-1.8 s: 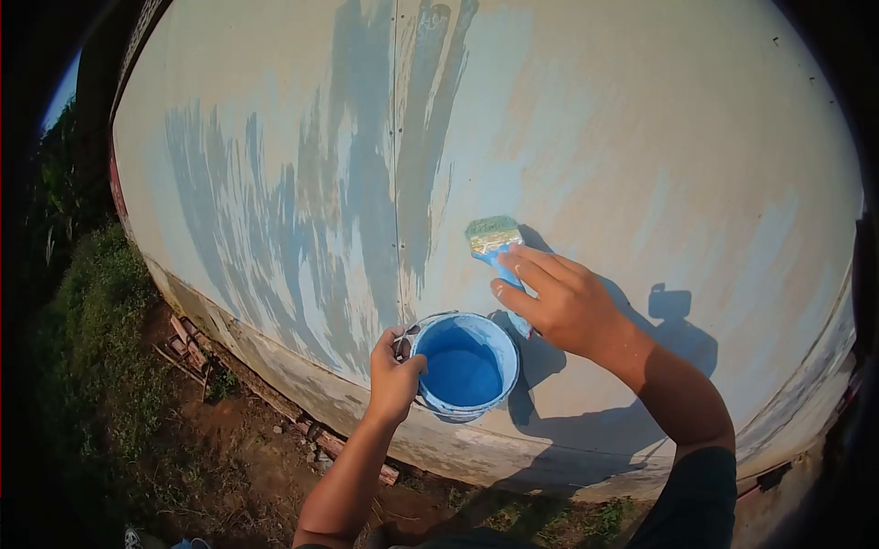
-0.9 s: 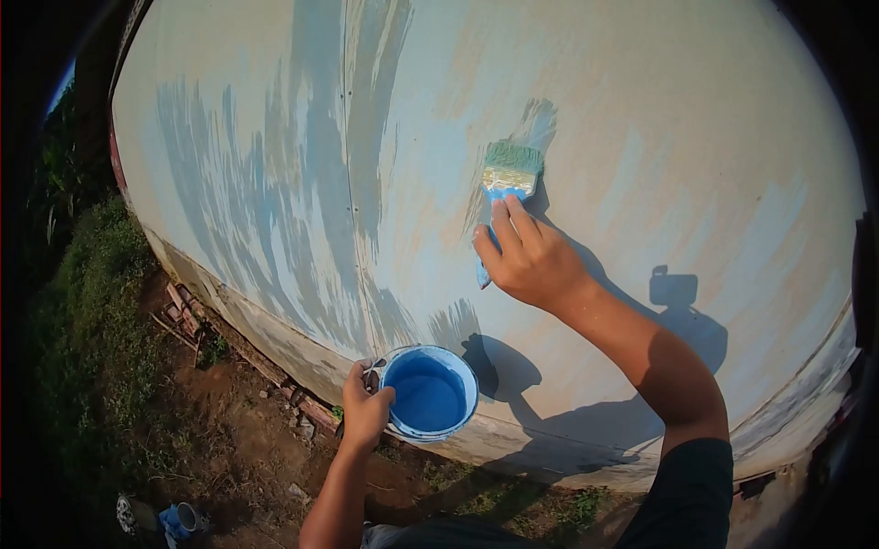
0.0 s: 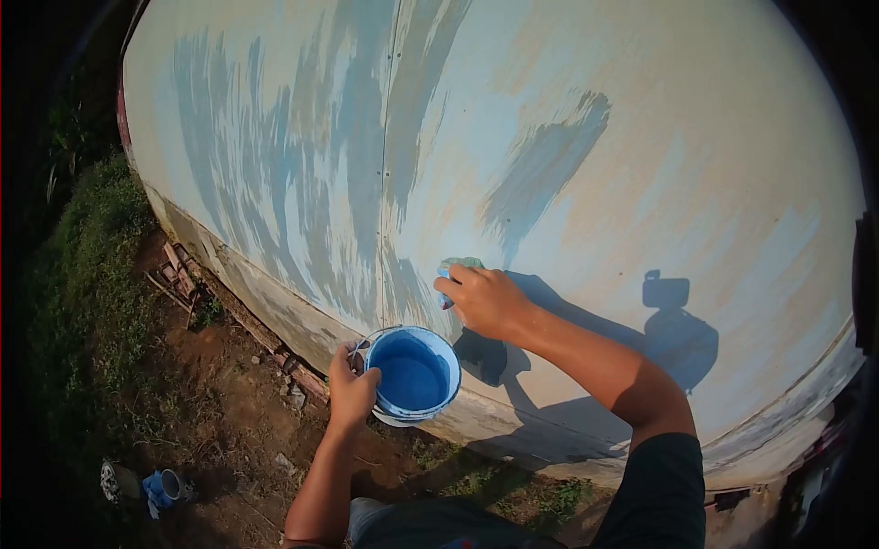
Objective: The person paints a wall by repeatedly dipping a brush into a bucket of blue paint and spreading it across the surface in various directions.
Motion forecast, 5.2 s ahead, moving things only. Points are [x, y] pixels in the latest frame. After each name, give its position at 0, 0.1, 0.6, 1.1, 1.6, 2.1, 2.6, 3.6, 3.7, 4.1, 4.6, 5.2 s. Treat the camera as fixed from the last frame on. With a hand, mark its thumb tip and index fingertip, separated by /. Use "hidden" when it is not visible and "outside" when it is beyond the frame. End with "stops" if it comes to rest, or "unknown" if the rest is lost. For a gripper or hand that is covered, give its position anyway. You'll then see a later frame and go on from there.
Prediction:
small bucket of blue paint: [411, 375] [406, 373] [366, 363] [347, 367] [335, 367] [317, 353] [310, 368] [295, 373] [300, 371] [305, 361] [304, 360] [329, 354]
blue-handled paintbrush: [450, 279] [467, 224] [430, 282] [417, 260] [413, 175] [405, 236] [402, 281] [348, 280] [330, 288] [336, 361] [340, 368] [363, 355]
left hand: [375, 372]/[366, 347] [369, 370]/[361, 345] [332, 357]/[327, 335] [317, 363]/[312, 343] [304, 362]/[300, 340] [286, 348]/[283, 327] [279, 363]/[277, 343] [267, 372]/[262, 348] [271, 371]/[266, 346] [282, 366]/[275, 338] [289, 372]/[278, 344] [299, 354]/[292, 328]
right hand: [461, 293]/[450, 283] [478, 251]/[463, 230] [436, 314]/[427, 296] [411, 289]/[406, 284] [408, 207]/[400, 201] [413, 262]/[405, 248] [403, 300]/[398, 295] [345, 288]/[347, 274] [335, 286]/[336, 273] [336, 357]/[347, 355] [330, 361]/[342, 360] [366, 354]/[378, 355]

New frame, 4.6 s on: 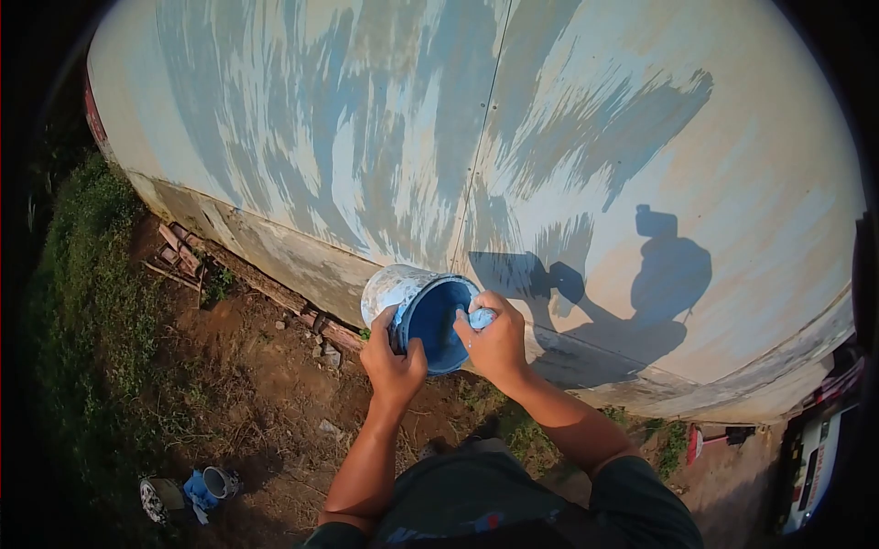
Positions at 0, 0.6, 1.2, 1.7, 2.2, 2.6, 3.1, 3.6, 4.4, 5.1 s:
small bucket of blue paint: [429, 318] [459, 307] [549, 312] [628, 311] [612, 344] [601, 351] [583, 373] [573, 382] [566, 384] [622, 366]
blue-handled paintbrush: [474, 320] [504, 302] [592, 323] [704, 267] [671, 289] [734, 249] [701, 263] [622, 307] [619, 318] [700, 344]
left hand: [409, 336]/[391, 306] [421, 313]/[406, 284] [516, 307]/[505, 280] [606, 311]/[597, 285] [595, 349]/[582, 329] [580, 359]/[568, 337] [564, 372]/[552, 352] [552, 387]/[544, 369] [548, 387]/[534, 370] [605, 373]/[596, 349]
right hand: [459, 315]/[476, 311] [509, 300]/[521, 300] [603, 344]/[604, 332] [698, 298]/[700, 287] [669, 306]/[671, 301] [728, 268]/[733, 258] [698, 280]/[703, 268] [618, 321]/[620, 316] [619, 336]/[617, 327] [701, 349]/[708, 339]

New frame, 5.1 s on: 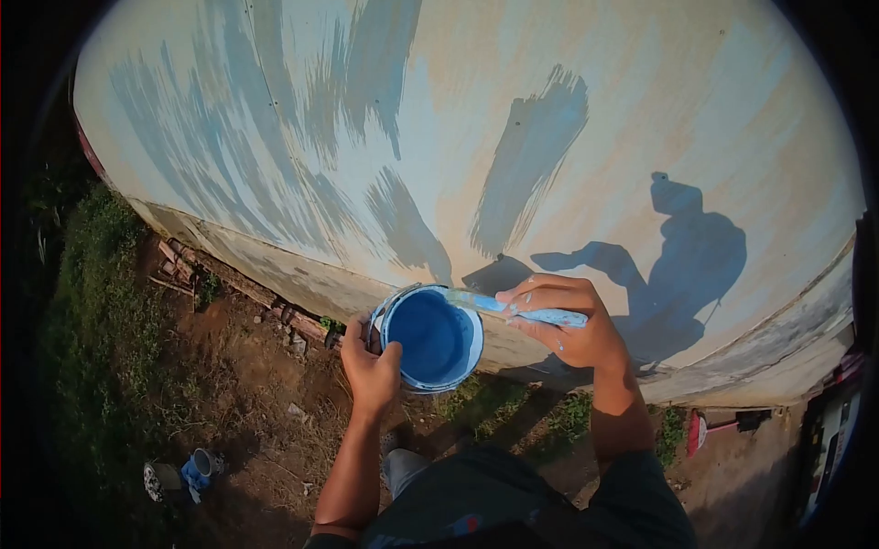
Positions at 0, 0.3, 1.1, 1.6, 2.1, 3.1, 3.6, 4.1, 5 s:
small bucket of blue paint: [429, 338] [432, 329] [465, 318] [480, 321] [486, 324] [431, 333] [427, 321] [435, 316] [443, 317]
blue-handled paintbrush: [505, 307] [484, 342] [498, 341] [533, 314] [544, 318] [456, 341] [449, 335] [468, 327] [466, 326]
left hand: [393, 343]/[380, 314] [393, 340]/[380, 310] [427, 328]/[413, 295] [442, 323]/[432, 292] [449, 319]/[439, 293] [398, 336]/[385, 316] [394, 324]/[380, 299] [402, 318]/[389, 294] [410, 317]/[397, 294]
right hand: [519, 317]/[520, 300] [501, 360]/[483, 357] [506, 363]/[502, 348] [539, 325]/[542, 312] [581, 314]/[579, 303] [466, 358]/[462, 346] [456, 352]/[451, 336] [472, 335]/[470, 322] [478, 341]/[475, 328]

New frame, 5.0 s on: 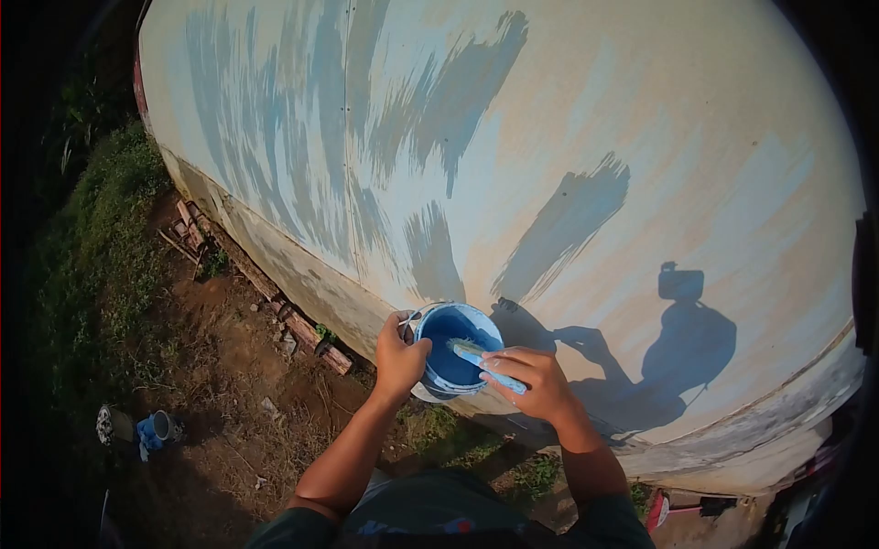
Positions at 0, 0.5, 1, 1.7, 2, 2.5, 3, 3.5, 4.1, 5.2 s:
small bucket of blue paint: [456, 350] [465, 331] [424, 348] [390, 350] [387, 350] [382, 366] [384, 382] [381, 386] [384, 394] [373, 392]
blue-handled paintbrush: [481, 361] [488, 317] [495, 270] [541, 162] [467, 317] [497, 264] [484, 282] [466, 326] [455, 318] [433, 332]
left hand: [427, 343]/[419, 320] [435, 321]/[426, 296] [394, 351]/[385, 327] [358, 354]/[347, 333] [352, 356]/[344, 334] [350, 373]/[343, 349] [356, 388]/[348, 367] [358, 392]/[351, 373] [359, 399]/[356, 380] [351, 397]/[346, 381]
right hand: [487, 377]/[490, 364] [493, 338]/[496, 320] [492, 293]/[483, 283] [541, 182]/[533, 169] [471, 334]/[463, 328] [500, 281]/[499, 268] [476, 298]/[476, 289] [466, 340]/[463, 332] [454, 331]/[451, 324] [436, 348]/[429, 341]

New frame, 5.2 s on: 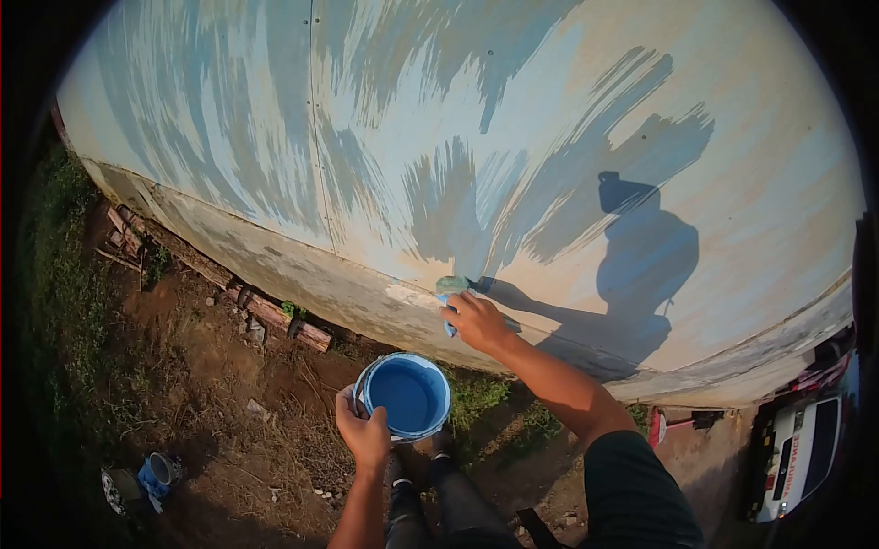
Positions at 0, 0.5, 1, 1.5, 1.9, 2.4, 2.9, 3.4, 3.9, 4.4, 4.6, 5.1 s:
small bucket of blue paint: [404, 397] [414, 397] [431, 391] [398, 393] [394, 393] [392, 394] [382, 393] [372, 393] [366, 393] [363, 380] [372, 368] [392, 354]
blue-handled paintbrush: [449, 301] [497, 304] [568, 264] [527, 293] [489, 320] [463, 299] [434, 286] [430, 280] [403, 275] [431, 299] [450, 288] [450, 290]
left hand: [379, 410]/[366, 392] [386, 412]/[374, 391] [404, 400]/[392, 380] [372, 404]/[362, 385] [367, 406]/[355, 388] [368, 408]/[356, 391] [358, 408]/[346, 391] [350, 408]/[337, 393] [346, 409]/[331, 392] [341, 394]/[329, 379] [350, 380]/[338, 363] [368, 364]/[358, 345]
right hand: [457, 318]/[447, 312] [502, 327]/[494, 318] [559, 288]/[554, 282] [524, 316]/[521, 306] [487, 340]/[482, 335] [464, 326]/[457, 316] [436, 310]/[425, 300] [433, 297]/[429, 292] [407, 296]/[397, 288] [435, 315]/[431, 309] [450, 303]/[448, 297] [450, 301]/[450, 295]

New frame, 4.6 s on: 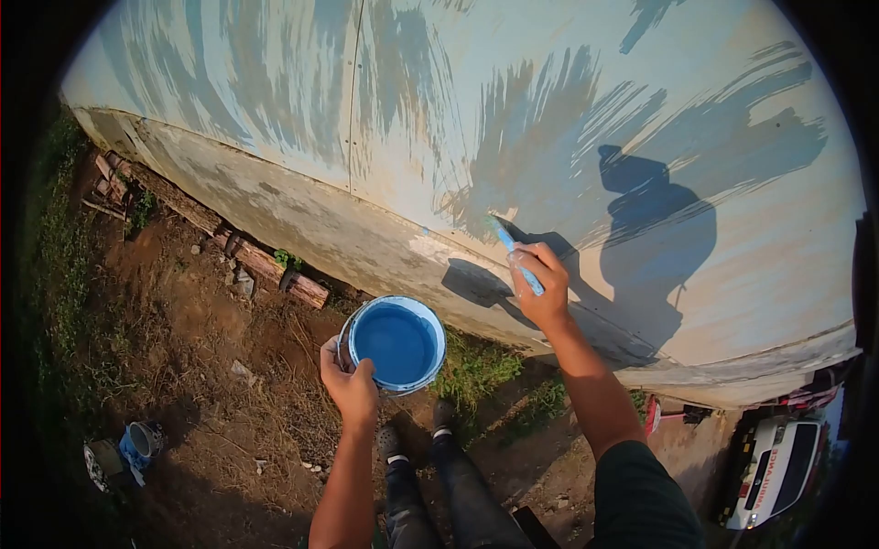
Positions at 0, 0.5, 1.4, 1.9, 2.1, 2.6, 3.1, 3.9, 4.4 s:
small bucket of blue paint: [396, 344] [423, 328] [427, 339] [445, 356] [448, 355] [470, 359] [490, 357] [596, 376] [616, 368]
blue-handled paintbrush: [512, 248] [513, 251] [539, 266] [535, 284] [553, 277] [544, 274] [581, 276] [736, 250] hidden
left hand: [366, 360]/[350, 336] [392, 339]/[379, 314] [398, 348]/[384, 326] [415, 366]/[404, 343] [419, 364]/[408, 341] [442, 368]/[430, 343] [459, 367]/[448, 346] [566, 386]/[553, 380] [590, 377]/[583, 360]
right hand: [509, 267]/[509, 259] [511, 265]/[515, 257] [534, 284]/[534, 278] [531, 307]/[529, 298] [553, 290]/[555, 284] [544, 289]/[544, 281] [572, 300]/[572, 298] [723, 279]/[724, 276] [846, 262]/[856, 256]

